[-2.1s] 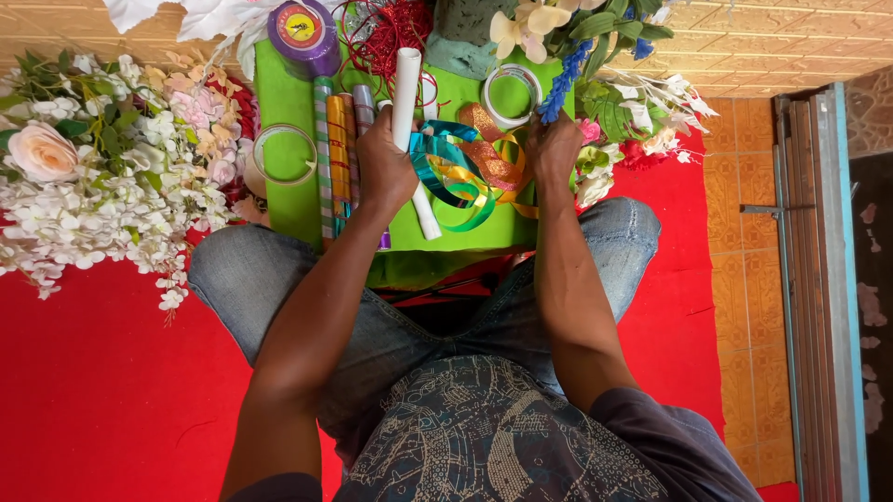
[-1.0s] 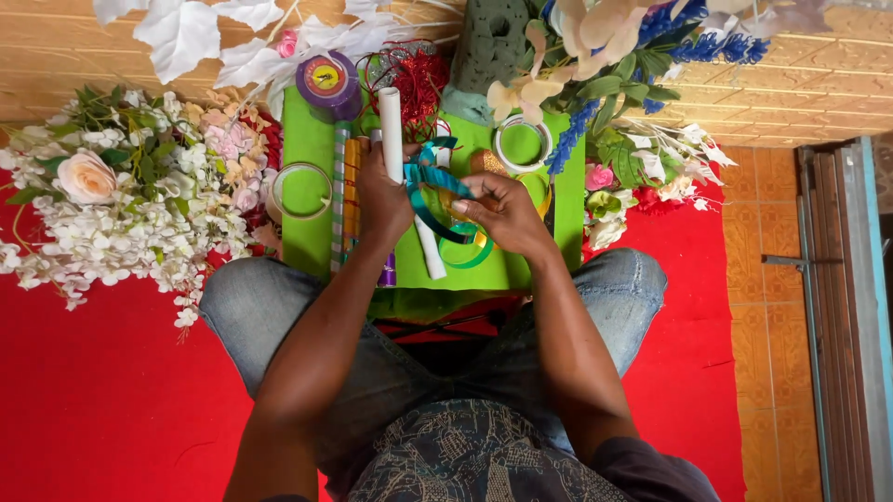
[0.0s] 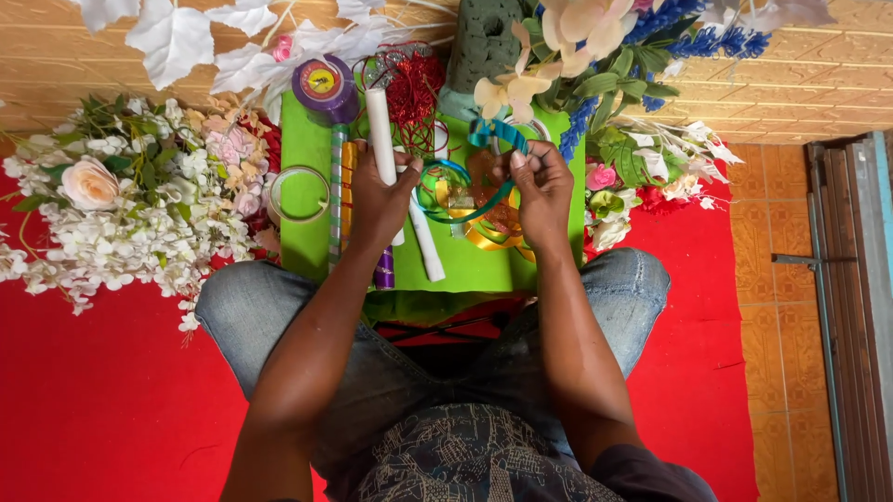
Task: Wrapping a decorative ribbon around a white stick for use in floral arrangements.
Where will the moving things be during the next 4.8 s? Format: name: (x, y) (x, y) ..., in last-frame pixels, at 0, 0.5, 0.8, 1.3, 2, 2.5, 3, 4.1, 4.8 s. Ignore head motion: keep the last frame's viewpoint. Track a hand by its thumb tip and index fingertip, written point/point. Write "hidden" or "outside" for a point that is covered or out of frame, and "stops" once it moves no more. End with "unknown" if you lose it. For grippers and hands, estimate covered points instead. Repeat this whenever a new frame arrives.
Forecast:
white stick: (384, 153) (406, 157) (413, 167) (374, 155) (400, 160) (437, 180) (455, 177) (459, 196) (446, 202)
teal ribbon: (472, 179) (485, 182) (470, 189) (446, 200) (441, 182) (458, 199) (471, 183) (454, 172) (455, 164)
left hand: (416, 160)/(405, 160) (428, 175)/(417, 176) (431, 163)/(435, 183) (416, 154)/(398, 161) (443, 178)/(420, 179) (464, 203)/(449, 202) (446, 188)/(452, 202) (465, 202)/(469, 203) (460, 189)/(464, 206)
right hand: (518, 155)/(514, 148) (540, 151)/(529, 143) (499, 170)/(494, 155) (461, 198)/(453, 192) (466, 188)/(452, 173) (462, 183)/(459, 184) (509, 163)/(500, 149) (494, 167)/(491, 159) (469, 185)/(467, 177)

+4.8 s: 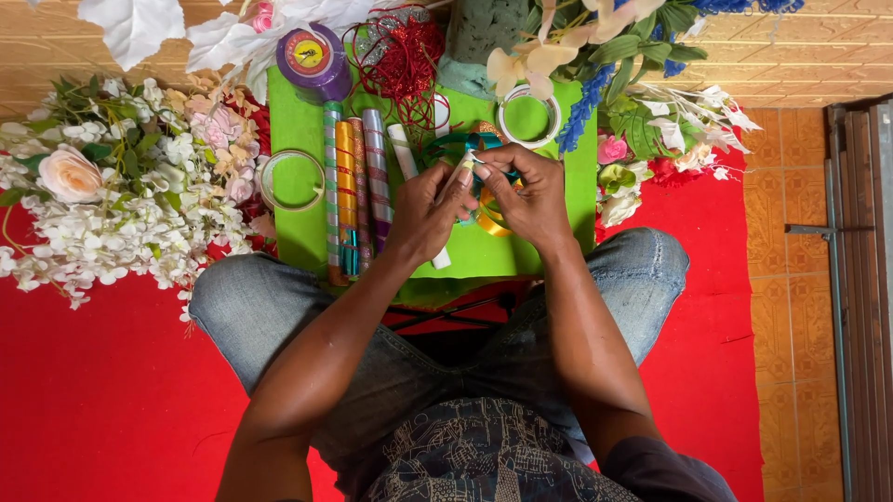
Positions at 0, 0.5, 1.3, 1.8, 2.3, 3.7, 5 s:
white stick: (452, 187) (451, 191) (454, 192) (452, 189) (454, 197) (435, 227) (432, 231)
teal ribbon: (460, 145) (459, 146) (462, 146) (462, 146) (460, 144) (452, 151) (454, 164)
left hand: (467, 173)/(471, 190) (458, 166)/(467, 193) (451, 163)/(466, 196) (463, 171)/(466, 197) (456, 164)/(466, 201) (438, 154)/(465, 193) (457, 185)/(457, 177)
right hand: (477, 167)/(475, 159) (472, 169)/(468, 162) (469, 171)/(466, 164) (472, 170)/(469, 163) (469, 172)/(467, 166) (460, 179)/(460, 159) (474, 177)/(471, 173)

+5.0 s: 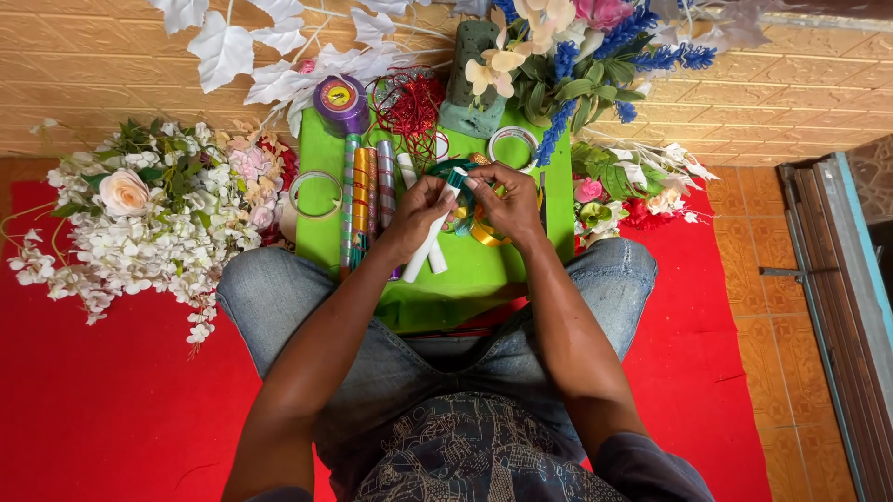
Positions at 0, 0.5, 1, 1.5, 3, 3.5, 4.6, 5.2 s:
left hand: (454, 193)/(454, 190) (443, 194)/(452, 198) (447, 195)/(454, 200) (452, 189)/(461, 198) (441, 189)/(454, 190) (445, 195)/(459, 201) (435, 189)/(451, 196) (428, 180)/(434, 187)

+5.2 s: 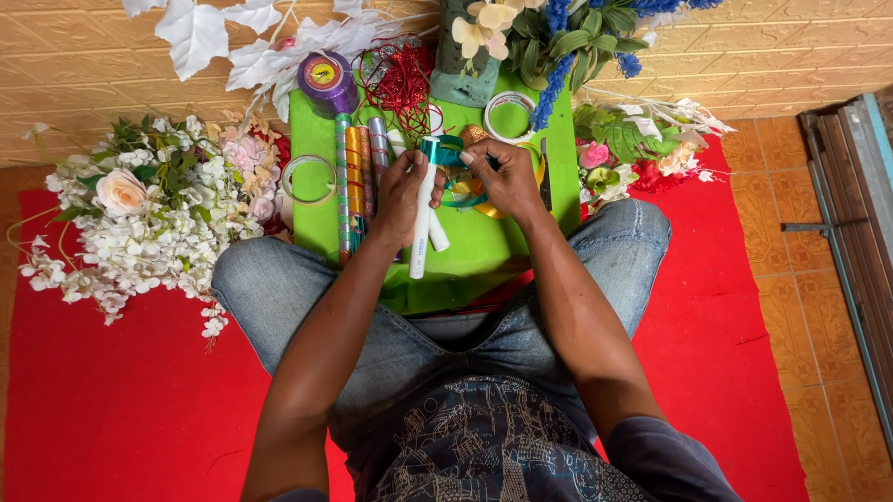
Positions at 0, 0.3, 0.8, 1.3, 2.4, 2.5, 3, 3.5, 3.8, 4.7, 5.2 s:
white stick: (423, 209) (417, 208) (413, 200) (418, 181) stops
teal ribbon: (449, 156) (442, 154) (434, 145) (434, 144) (430, 148) (429, 148) (426, 172) (429, 175) stops
left hand: (421, 155)/(429, 162) (414, 151)/(421, 158) (395, 142)/(405, 149) (385, 143)/(395, 143) (395, 148)/(394, 117) (394, 147)/(391, 116) (370, 142)/(391, 117) (376, 143)/(389, 118) (374, 143)/(389, 118) (378, 145)/(385, 118) (378, 145)/(381, 119)
right hand: (462, 149)/(462, 157) (462, 150)/(462, 155) (443, 192)/(435, 196) (421, 210)/(417, 175) (427, 212)/(416, 170) (427, 210)/(417, 166) (428, 210)/(423, 200) (422, 214)/(418, 203) (421, 217)/(415, 200) (423, 216)/(418, 202) (427, 210)/(424, 198)

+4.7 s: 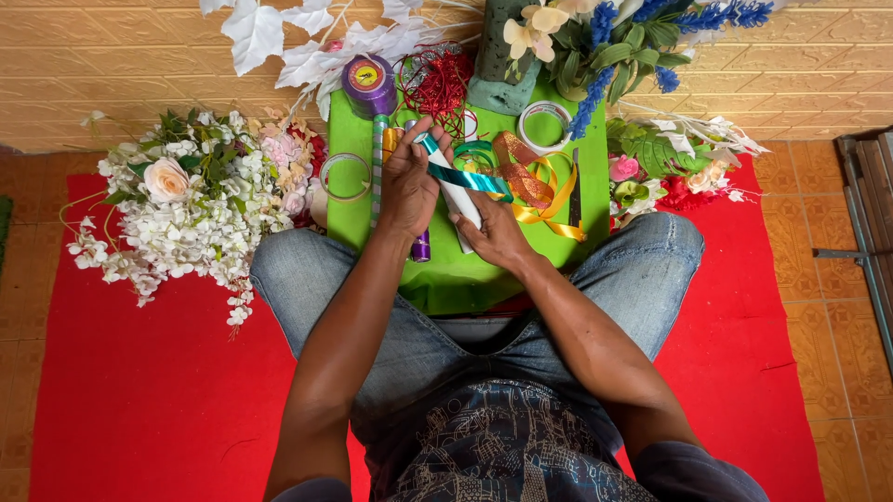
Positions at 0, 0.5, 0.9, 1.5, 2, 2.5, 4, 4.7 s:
white stick: (452, 185) (453, 184) (453, 177) (458, 175) (460, 176) (455, 179) (469, 188) (478, 187)
teal ribbon: (466, 179) (467, 180) (464, 176) (453, 153) (464, 145) (461, 147) (452, 169) (456, 169)
left hand: (418, 144)/(426, 119) (418, 145)/(421, 120) (421, 140)/(421, 118) (409, 141)/(424, 122) (439, 146)/(426, 126) (445, 149)/(427, 127) (461, 170)/(449, 140) (455, 174)/(451, 133)
right hand: (457, 215)/(453, 201) (460, 211)/(458, 199) (465, 204)/(468, 194) (468, 202)/(467, 171) (469, 199)/(465, 165) (461, 208)/(481, 151) (471, 200)/(463, 166) (479, 194)/(473, 156)

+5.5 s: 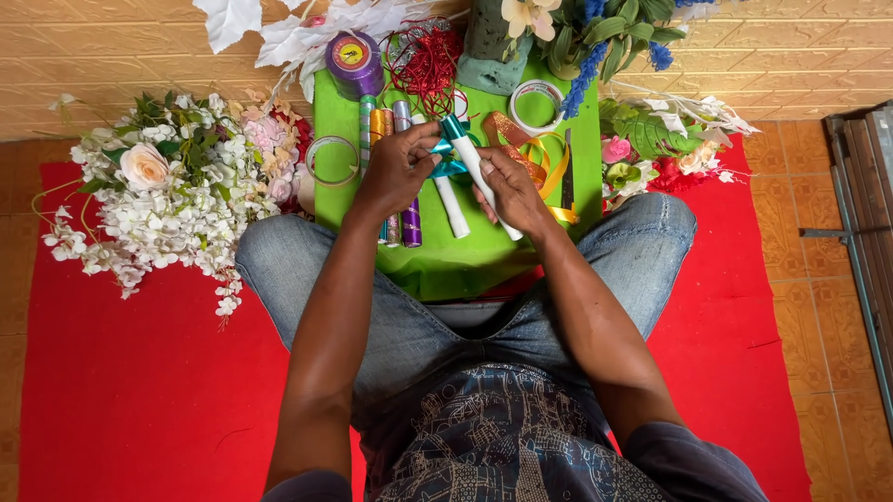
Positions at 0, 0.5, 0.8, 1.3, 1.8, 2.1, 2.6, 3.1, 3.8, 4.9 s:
white stick: (479, 177) (480, 176) (473, 164) (472, 165) (473, 163) (465, 158) (467, 152) (465, 154) (460, 156) (461, 174)
left hand: (433, 158)/(439, 122) (430, 156)/(442, 134) (435, 155)/(440, 135) (441, 156)/(443, 145) (453, 155)/(445, 144) (445, 145)/(442, 127) (441, 141)/(439, 120) (438, 135)/(440, 119) (431, 132)/(434, 116) (442, 144)/(446, 121)
right hand: (488, 166)/(465, 156) (486, 165)/(465, 153) (480, 165)/(469, 145) (468, 177)/(467, 151) (468, 172)/(473, 145) (473, 176)/(467, 152) (475, 169)/(478, 149) (477, 169)/(483, 155) (470, 179)/(469, 155) (466, 192)/(452, 151)

